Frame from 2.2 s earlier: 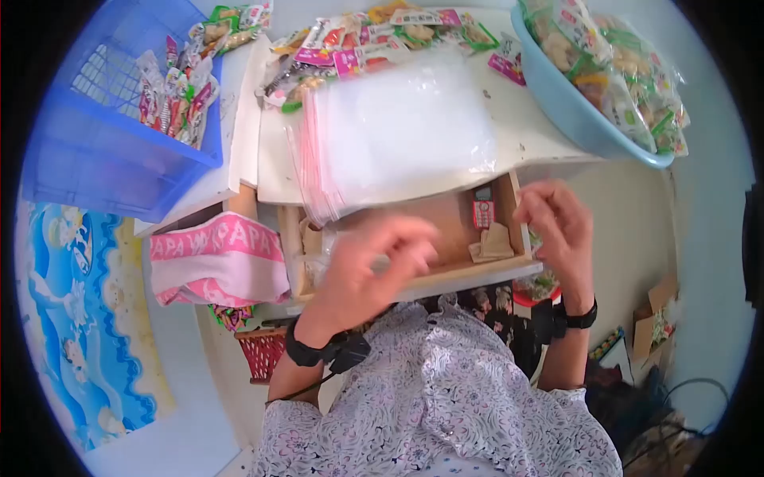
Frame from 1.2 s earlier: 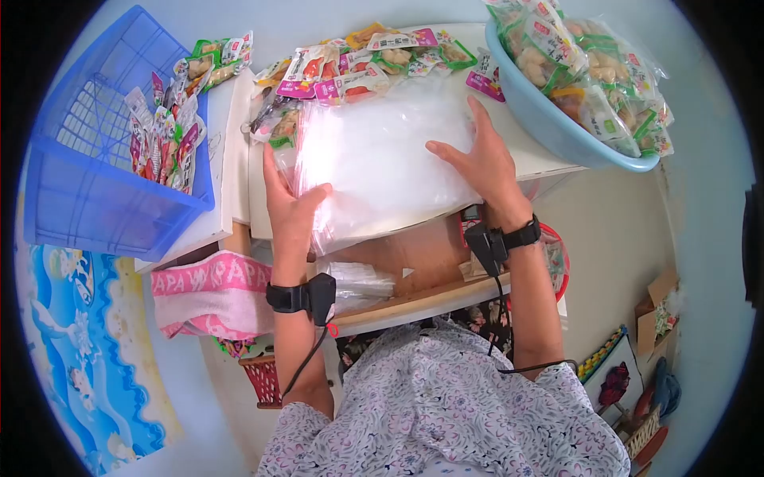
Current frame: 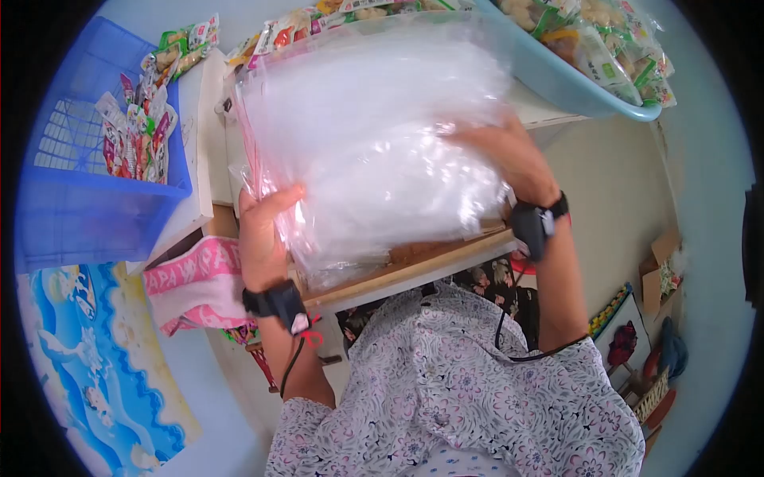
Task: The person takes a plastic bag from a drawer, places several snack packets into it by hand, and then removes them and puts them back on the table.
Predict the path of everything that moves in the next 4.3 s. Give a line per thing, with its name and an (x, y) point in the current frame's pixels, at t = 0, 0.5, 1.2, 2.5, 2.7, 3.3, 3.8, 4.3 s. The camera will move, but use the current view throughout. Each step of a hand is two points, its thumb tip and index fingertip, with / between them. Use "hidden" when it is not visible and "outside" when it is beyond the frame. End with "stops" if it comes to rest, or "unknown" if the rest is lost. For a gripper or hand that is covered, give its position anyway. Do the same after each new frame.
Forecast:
stack of clear zip bags: (376, 143) (448, 265) (412, 240) (393, 221) (388, 220) (400, 218) stops
left hand: (293, 192)/(284, 159) (384, 314)/(393, 291) (347, 253)/(353, 241) (333, 219)/(334, 201) (330, 246)/(321, 219) (328, 200)/(328, 180) (314, 141)/(318, 130) (318, 141)/(319, 130)
right hand: (444, 135)/(440, 112) (503, 221)/(498, 205) (447, 177)/(445, 160) (432, 225)/(416, 215) (432, 227)/(417, 214) (437, 183)/(420, 168) (436, 123)/(428, 115) (432, 111)/(430, 111)

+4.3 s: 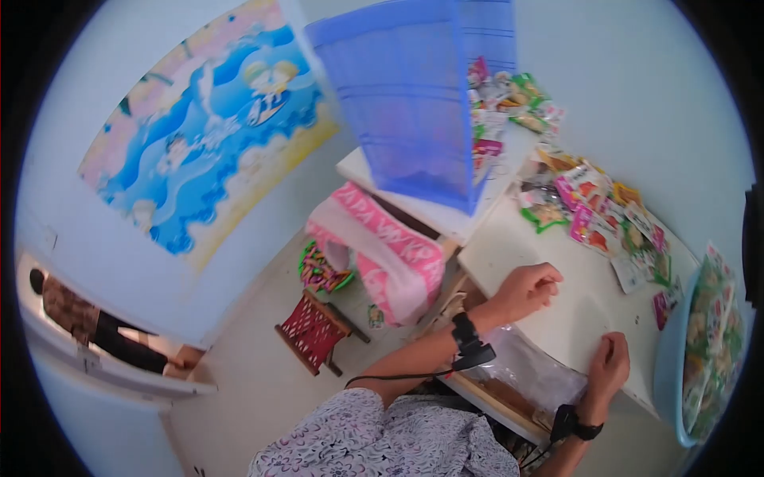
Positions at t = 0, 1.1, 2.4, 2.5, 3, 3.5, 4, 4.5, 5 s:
single clear zip bag: hidden hidden (530, 375) (529, 375) (539, 389) (510, 357) (543, 360) (550, 328) (570, 225)
left hand: (554, 288)/(559, 281) (552, 288)/(559, 282) (491, 355)/(503, 341) (491, 355)/(499, 345) (508, 353)/(508, 348) (515, 287)/(520, 279) (524, 295)/(532, 272) (507, 311)/(510, 307) (548, 273)/(551, 265)
right hand: (609, 340)/(608, 339) (613, 343)/(614, 339) (611, 345)/(614, 342) (611, 345)/(613, 341) (614, 345)/(613, 338) (596, 391)/(620, 340) (613, 352)/(609, 346) (617, 329)/(612, 328) (595, 323)/(601, 313)

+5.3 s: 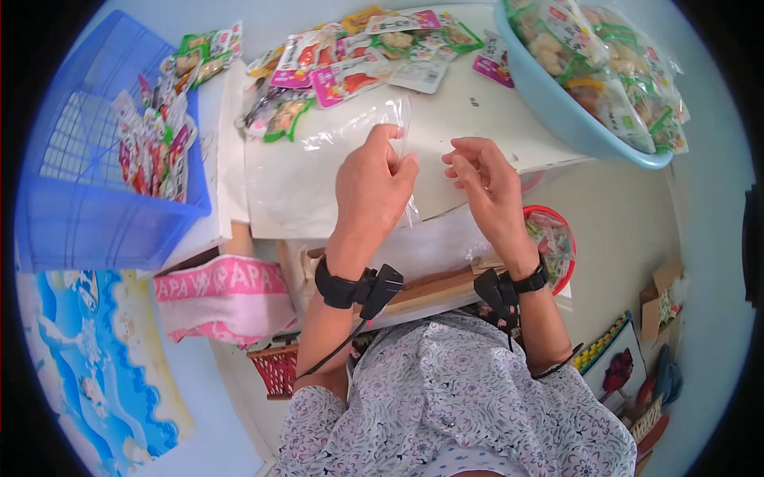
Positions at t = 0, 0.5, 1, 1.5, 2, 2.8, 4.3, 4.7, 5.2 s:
single clear zip bag: (332, 167) (366, 174) (361, 174) (353, 172) (339, 174) (351, 178) (352, 179) (352, 177) (333, 171)
pink and white snack packet: (350, 80) (350, 80) (350, 80) (350, 80) (349, 80) (424, 74) (369, 158) (325, 159) (322, 158)
left hand: (413, 159)/(399, 141) (417, 154)/(415, 159) (410, 154)/(409, 163) (366, 154)/(367, 159) (374, 165)/(371, 161) (377, 162)/(372, 155) (390, 152)/(391, 134) (362, 166)/(363, 149) (364, 172)/(363, 158)
right hand: (456, 163)/(455, 146) (441, 176)/(450, 144) (426, 188)/(425, 156) (426, 120)/(426, 109) (362, 69)/(353, 54) (421, 69)/(435, 71) (405, 179)/(420, 181) (385, 175)/(377, 168) (357, 51)/(361, 48)

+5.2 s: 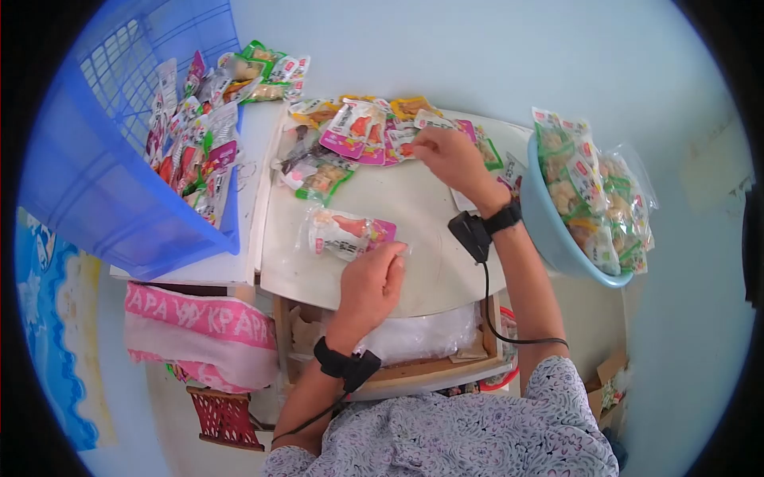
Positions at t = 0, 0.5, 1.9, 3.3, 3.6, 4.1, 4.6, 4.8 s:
single clear zip bag: (370, 253) (360, 252) (375, 257) (441, 292) (439, 284) (439, 294) (426, 283) (419, 282)
pink and white snack packet: (352, 234) (342, 235) (356, 241) (429, 278) (425, 273) (442, 273) (437, 266) (431, 264)
pink and white snack packet: (353, 129) (351, 135) (421, 160) (447, 302) (445, 279) (433, 304) (417, 299) (414, 299)
left hand: (399, 262)/(401, 250) (399, 262)/(401, 249) (404, 269)/(401, 257) (389, 272)/(401, 229) (386, 288)/(387, 236) (412, 289)/(377, 236) (422, 294)/(388, 236) (413, 297)/(376, 236)
right hand: (419, 149)/(421, 146) (354, 164)/(347, 134) (441, 157)/(445, 154) (483, 291)/(480, 272) (480, 274)/(479, 267) (466, 291)/(464, 281) (469, 269)/(469, 259) (464, 271)/(465, 263)

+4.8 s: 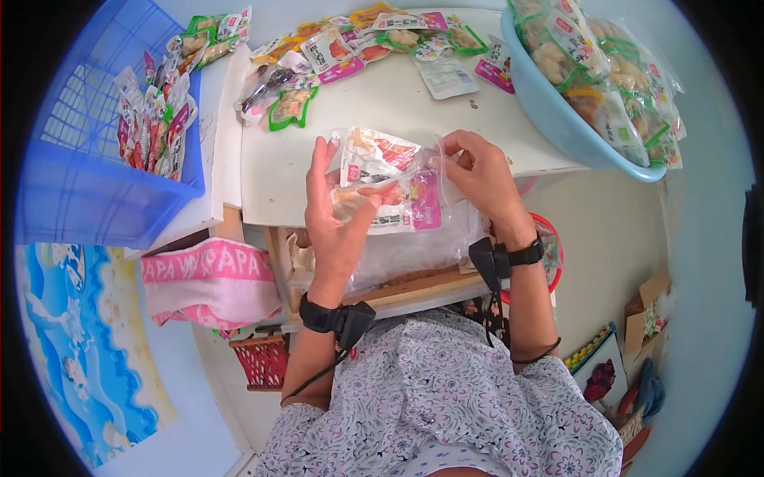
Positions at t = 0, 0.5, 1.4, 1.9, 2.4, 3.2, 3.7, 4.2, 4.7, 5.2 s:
single clear zip bag: (386, 181) (380, 170) (384, 163) (386, 173) (396, 158) (373, 155) (384, 157) (382, 152) (382, 152) (390, 159)
pink and white snack packet: (384, 156) (371, 142) (372, 141) (382, 147) (384, 130) (357, 133) (363, 130) (360, 127) (360, 127) (366, 137)
pink and white snack packet: (389, 203) (390, 188) (392, 186) (394, 195) (401, 179) (372, 174) (377, 174) (376, 170) (376, 170) (359, 184)
pink and white snack packet: (446, 76) (446, 76) (446, 76) (446, 76) (446, 76) (446, 76) (446, 76) (444, 71) (490, 115) (510, 145)
left hand: (376, 198)/(323, 141) (368, 176)/(351, 107) (374, 219)/(389, 177) (364, 178)/(360, 135) (382, 146)/(362, 97) (307, 155)/(289, 139) (357, 182)/(372, 157) (356, 180)/(369, 161) (351, 181)/(370, 157) (464, 164)/(434, 112)
right hand: (443, 163)/(444, 153) (423, 116)/(421, 109) (448, 177)/(449, 157) (452, 168)/(451, 157) (454, 166)/(457, 158) (425, 176)/(427, 151) (454, 166)/(448, 153) (465, 87)/(450, 73) (537, 115)/(535, 113) (553, 162)/(546, 155)

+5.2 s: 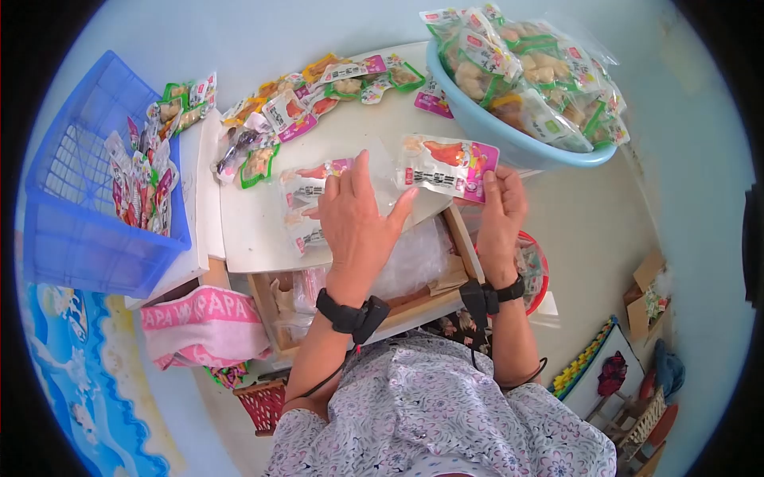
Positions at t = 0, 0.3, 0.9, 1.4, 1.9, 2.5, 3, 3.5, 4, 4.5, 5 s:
pink and white snack packet: (318, 185) (319, 184) (301, 187) (301, 190) hidden hidden hidden hidden hidden hidden hidden
pink and white snack packet: (316, 227) (316, 225) (320, 224) (317, 225) (336, 218) (331, 225) (328, 226) (333, 219) (333, 219) (333, 219) hidden
pink and white snack packet: (448, 167) (425, 181) (348, 178) (317, 173) (315, 176) (313, 176) (315, 176) (319, 174) stops
pink and white snack packet: (288, 114) (288, 114) (288, 114) (288, 114) (288, 114) (280, 117) (285, 118) (296, 108) (385, 266) (446, 208) (452, 195)
left hand: (403, 193)/(367, 154) (392, 194)/(368, 156) (392, 182)/(388, 139) (354, 186)/(344, 153) (348, 201)/(342, 180) (345, 207)/(340, 185) (345, 212)/(341, 186) (347, 207)/(345, 189) (375, 280)/(365, 246) (380, 217)/(358, 198) (377, 192)/(375, 196)
right hand: (488, 173)/(482, 168) (464, 180)/(454, 175) (388, 173)/(384, 168) (356, 163)/(351, 160) (350, 115)/(356, 125) (284, 130)/(280, 88) (283, 130)/(294, 84) (296, 94)/(297, 88) (400, 247)/(395, 240) (482, 209)/(473, 201) (478, 205)/(474, 198)

